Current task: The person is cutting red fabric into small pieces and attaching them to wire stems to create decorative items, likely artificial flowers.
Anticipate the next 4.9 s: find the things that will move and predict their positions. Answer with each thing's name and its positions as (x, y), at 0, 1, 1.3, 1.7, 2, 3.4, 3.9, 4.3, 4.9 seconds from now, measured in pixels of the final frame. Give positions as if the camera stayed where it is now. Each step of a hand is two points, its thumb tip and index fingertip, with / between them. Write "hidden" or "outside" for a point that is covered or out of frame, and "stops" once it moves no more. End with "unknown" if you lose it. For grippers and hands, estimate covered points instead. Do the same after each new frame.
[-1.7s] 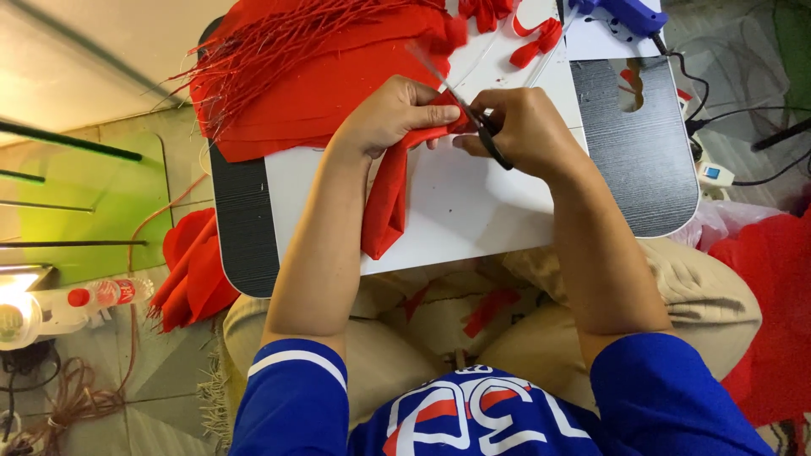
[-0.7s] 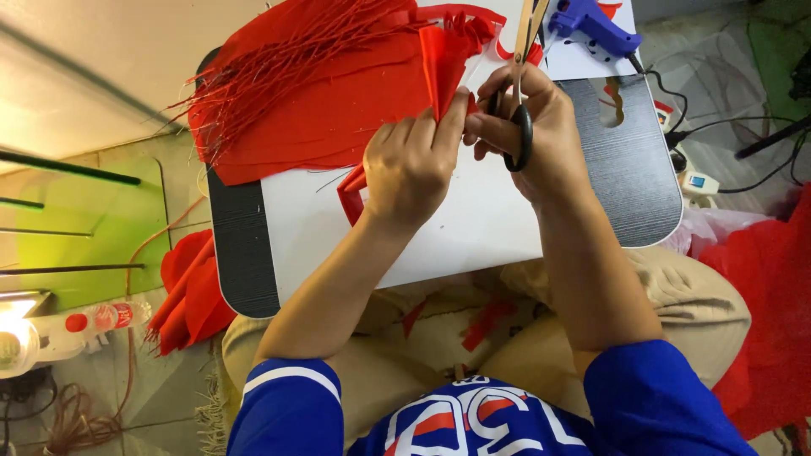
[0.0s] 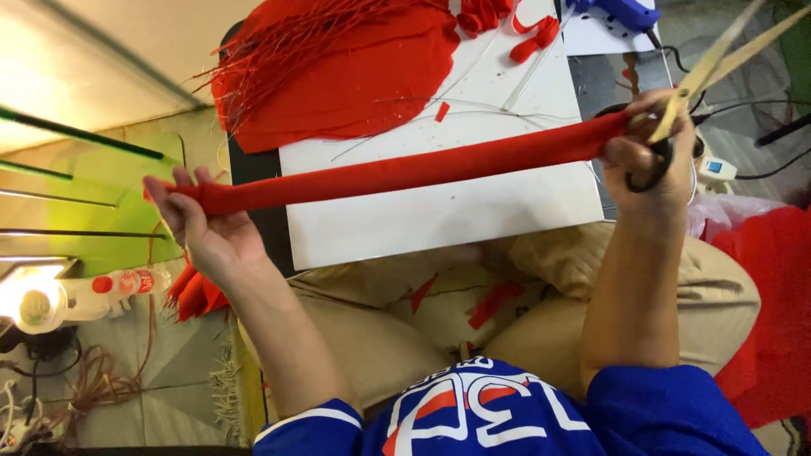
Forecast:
black-handled scissors: (678, 104) (560, 124) (590, 122) (545, 125) (554, 136) (474, 204) (498, 217) (497, 179) (473, 189)
long rolled red fabric strip: (399, 172) (397, 222) (406, 204) (385, 206) (413, 192) (353, 206) (400, 198) (424, 198) (382, 218)
left hand: (176, 196)/(149, 181) (246, 262)/(231, 219) (258, 217)/(250, 209) (247, 242)/(225, 225) (304, 230)/(287, 209) (432, 185)/(440, 172) (426, 204)/(428, 193) (425, 180)/(443, 159) (405, 211)/(402, 208)
right hand: (618, 147)/(639, 111) (525, 168)/(539, 138) (556, 160)/(567, 128) (540, 152)/(542, 127) (560, 164)/(561, 134) (481, 179)/(471, 186) (506, 197)/(496, 200) (510, 182)/(502, 172) (484, 185)/(478, 174)

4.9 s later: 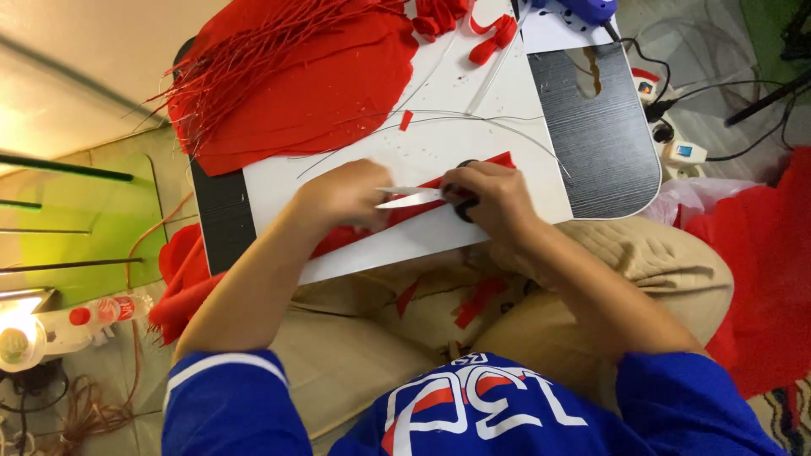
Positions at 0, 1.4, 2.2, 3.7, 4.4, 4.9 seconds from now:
black-handled scissors: (438, 195) (425, 204) (564, 148) (529, 202) (525, 201) (517, 188)
long rolled red fabric strip: (348, 232) (377, 217) (393, 207) (315, 243) (312, 244) (307, 245)
left hand: (374, 222)/(371, 218) (450, 134)/(461, 115) (463, 182)/(469, 166) (493, 166)/(500, 164) stops
right hand: (450, 190)/(441, 180) (409, 221)/(413, 196) (516, 166)/(548, 147) (506, 232)/(518, 221) (498, 228)/(516, 214) (486, 222)/(512, 203)

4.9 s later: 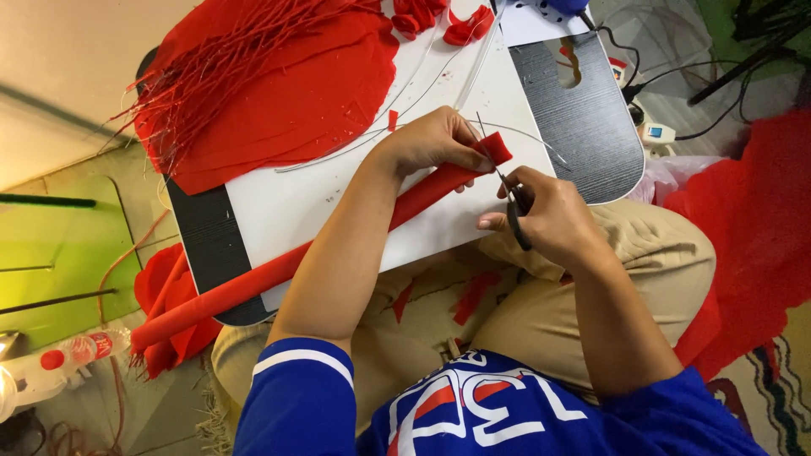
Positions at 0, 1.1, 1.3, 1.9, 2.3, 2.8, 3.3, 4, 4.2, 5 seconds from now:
black-handled scissors: (506, 185) (492, 163) (480, 149) (497, 148) (499, 93) (511, 174) (489, 179) (480, 174) (479, 172) (471, 163)
long rolled red fabric strip: (302, 258) (292, 260) (286, 261) stops
left hand: (485, 169)/(488, 161) (474, 159)/(477, 153) (462, 146)/(465, 139) (460, 139)/(462, 134) (464, 148)/(466, 141) (451, 151)/(457, 144) (453, 156)/(462, 146) (452, 160)/(463, 151) (451, 156)/(459, 146) (450, 165)/(458, 156)
right hand: (478, 221)/(501, 200) (465, 195)/(495, 184) (462, 175)/(484, 174) (472, 163)/(484, 150) (469, 137)/(483, 107) (486, 210)/(502, 181) (470, 214)/(483, 193) (454, 210)/(478, 190) (456, 203)/(480, 189) (448, 191)/(472, 177)

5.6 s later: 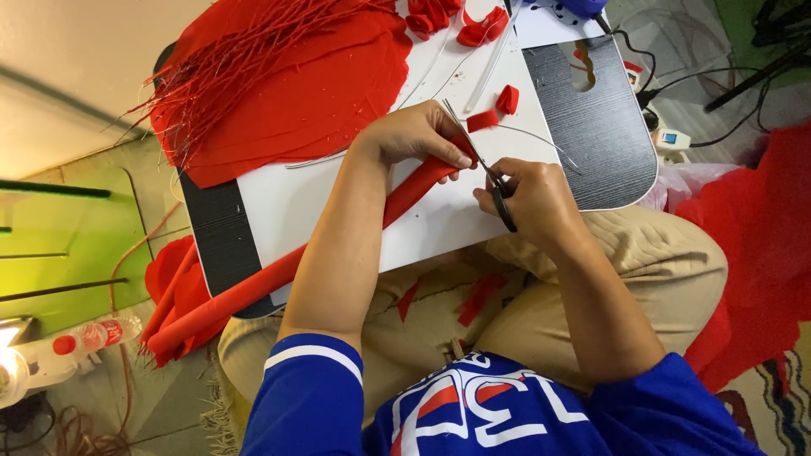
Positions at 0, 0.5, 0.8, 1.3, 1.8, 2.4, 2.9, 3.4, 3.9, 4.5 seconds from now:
black-handled scissors: (488, 171) (498, 124) (507, 141) (481, 193) (482, 191) (476, 183) (471, 177) (467, 169) stops
left hand: (463, 167)/(473, 155) (457, 172)/(466, 161) (448, 164)/(457, 154) (449, 164)/(457, 155) (451, 165)/(461, 155) (449, 166)/(461, 155) (449, 168)/(459, 158) (452, 170)/(458, 161) (450, 172)/(457, 162) (445, 168)/(456, 155)
right hand: (473, 195)/(489, 188) (472, 157)/(482, 125) (481, 187)/(495, 151) (463, 235)/(478, 207) (464, 224)/(480, 206) (444, 222)/(472, 199) (441, 217)/(471, 194) (435, 212)/(469, 184) (439, 211)/(470, 177) (458, 195)/(470, 182)

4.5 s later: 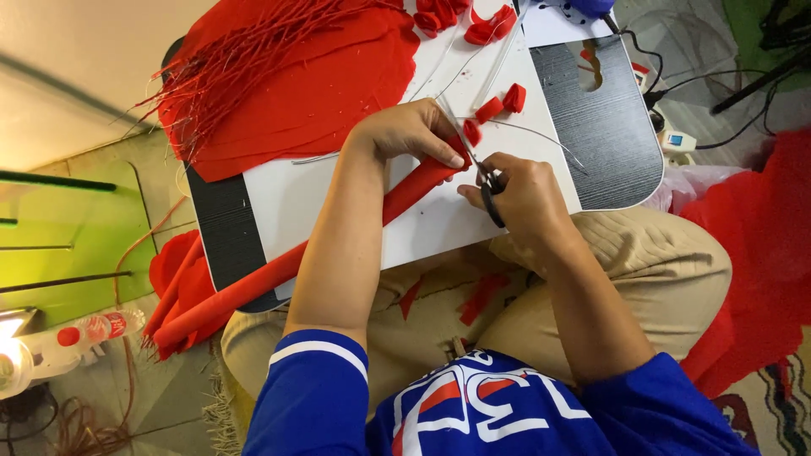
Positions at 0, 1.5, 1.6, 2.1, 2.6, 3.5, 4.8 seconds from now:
black-handled scissors: (478, 165) (466, 153) (465, 151) (464, 148) (457, 146) (453, 144) (450, 152)
long rolled red fabric strip: (298, 258) (283, 262) (283, 263) (283, 260) stops
left hand: (453, 164)/(464, 152) (430, 131)/(436, 129) (432, 133)/(438, 131) (438, 130)/(445, 126) (437, 135)/(441, 131) (437, 141)/(439, 139) (440, 153)/(442, 148)
right hand: (466, 191)/(479, 179) (449, 196)/(469, 171) (447, 193)/(466, 167) (441, 181)/(463, 162) (432, 183)/(458, 154) (426, 178)/(452, 155) (421, 187)/(453, 159)

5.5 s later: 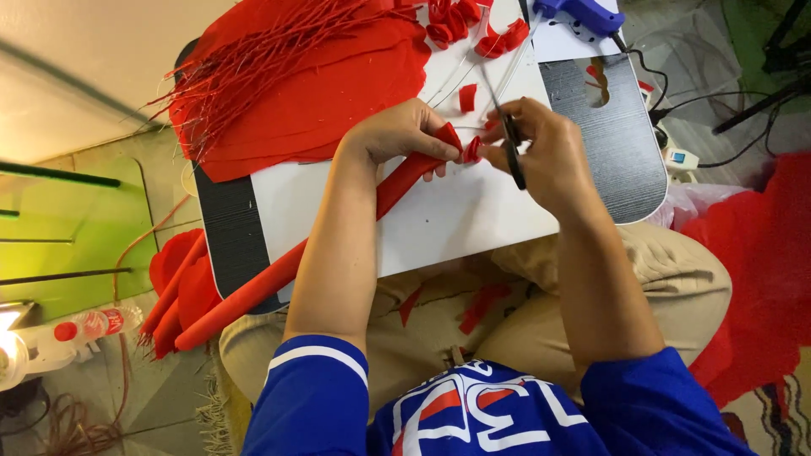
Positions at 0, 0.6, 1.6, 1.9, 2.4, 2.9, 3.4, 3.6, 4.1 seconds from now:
black-handled scissors: (503, 124) (484, 91) (469, 161) (460, 154) (457, 153) stops
left hand: (452, 158)/(459, 153) (444, 150)/(450, 152) (442, 142)/(453, 140) (447, 142)/(455, 141) (448, 150)/(455, 148) (452, 152)/(450, 155) (453, 157)/(451, 158) (449, 154)/(451, 153) (452, 161)/(451, 158)
right hand: (484, 158)/(490, 119) (460, 134)/(473, 99) (447, 194)/(468, 171) (432, 195)/(465, 168) (432, 198)/(460, 166) (428, 196)/(459, 160) (431, 198)/(463, 162) (430, 191)/(462, 165) (433, 196)/(466, 167)

